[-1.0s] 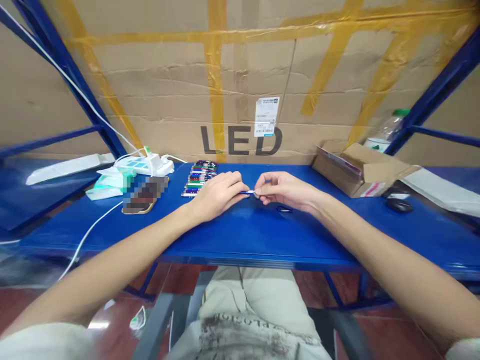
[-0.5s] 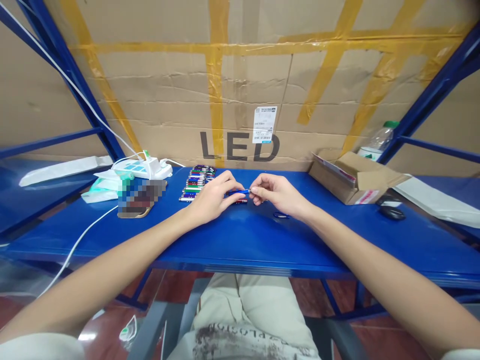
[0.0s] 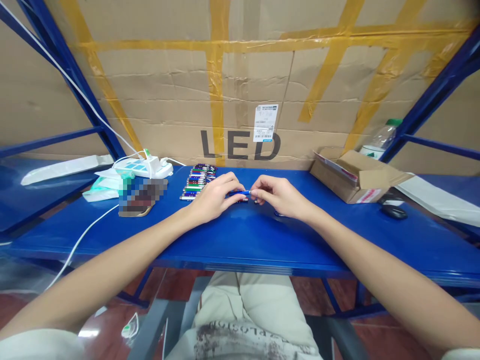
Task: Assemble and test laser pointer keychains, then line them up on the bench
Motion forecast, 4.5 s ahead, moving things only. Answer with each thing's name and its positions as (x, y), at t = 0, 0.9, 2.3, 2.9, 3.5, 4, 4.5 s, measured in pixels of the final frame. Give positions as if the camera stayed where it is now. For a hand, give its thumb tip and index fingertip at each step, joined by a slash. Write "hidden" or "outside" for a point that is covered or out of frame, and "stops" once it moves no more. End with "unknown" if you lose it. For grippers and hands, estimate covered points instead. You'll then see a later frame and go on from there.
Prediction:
right hand: (251, 192)/(254, 195) (247, 188)/(253, 191) (249, 191)/(254, 197) (248, 190)/(255, 199) (249, 193)/(255, 198) (249, 193)/(258, 200) (261, 205)/(271, 203)

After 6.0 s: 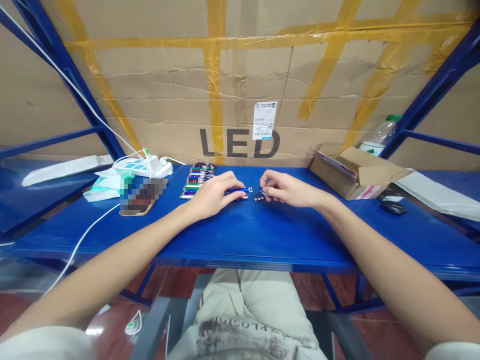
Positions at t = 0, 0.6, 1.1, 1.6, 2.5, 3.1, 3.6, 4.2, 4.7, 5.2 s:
blue laser pointer: (240, 190) (242, 188) (245, 190) (244, 185) (244, 185) (244, 187) (245, 188) (241, 182) (243, 196) (244, 215)
blue keychain clip: (263, 191) (256, 184) (254, 188) (250, 183) (249, 183) (253, 181) (251, 183) (250, 181) (254, 197) (259, 218)
left hand: (246, 193)/(245, 191) (246, 192)/(244, 190) (249, 192)/(248, 191) (247, 186)/(245, 186) (248, 188)/(246, 186) (248, 190)/(247, 188) (248, 191)/(247, 189) (244, 185)/(243, 184) (246, 198)/(246, 196) (250, 219)/(245, 216)
right hand: (263, 193)/(264, 189) (255, 188)/(256, 184) (251, 191)/(254, 192) (251, 190)/(244, 187) (251, 192)/(245, 191) (255, 184)/(247, 182) (253, 186)/(245, 185) (256, 185)/(246, 180) (257, 200)/(250, 199) (262, 221)/(267, 217)

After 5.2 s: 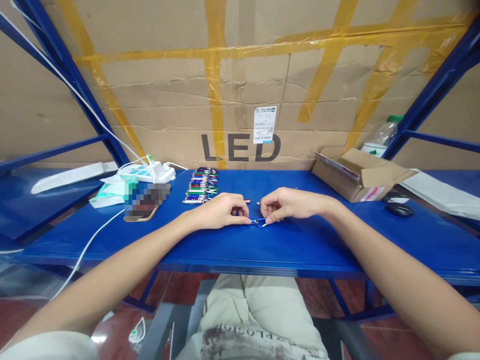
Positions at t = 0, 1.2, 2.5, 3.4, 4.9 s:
left hand: (253, 223)/(247, 220) (242, 202)/(242, 202) (241, 200)/(240, 200) stops
right hand: (264, 225)/(269, 220) (258, 205)/(254, 205) (260, 214)/(264, 216) (262, 203)/(260, 203) (258, 205)/(262, 209)

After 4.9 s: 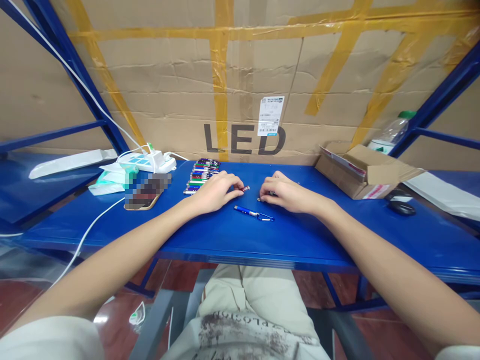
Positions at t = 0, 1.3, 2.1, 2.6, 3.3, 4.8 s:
left hand: (243, 192)/(242, 191) (245, 193)/(245, 191) (244, 192)/(244, 191) (245, 192)/(246, 189) (250, 195)/(250, 193) (252, 198)/(253, 197)
right hand: (260, 199)/(263, 203) (268, 198)/(265, 200) (266, 199)/(269, 202) (263, 194)/(265, 199) (264, 192)/(261, 198) (258, 190)/(251, 178)

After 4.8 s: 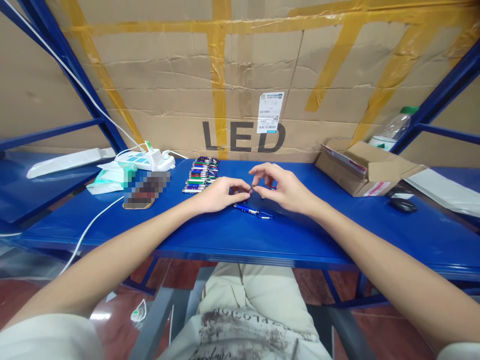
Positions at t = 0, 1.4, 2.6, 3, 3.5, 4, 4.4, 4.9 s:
left hand: (251, 196)/(252, 195) (248, 190)/(253, 187) (246, 193)/(250, 193) (247, 190)/(247, 189) (243, 193)/(243, 192) (246, 190)/(247, 186) (251, 195)/(251, 190) (248, 195)/(251, 190)
right hand: (257, 188)/(250, 176) (266, 197)/(258, 194) (262, 195)/(257, 197) (261, 194)/(257, 196) (266, 193)/(257, 194) (265, 199)/(256, 195) (264, 198)/(257, 196) (262, 188)/(253, 176)

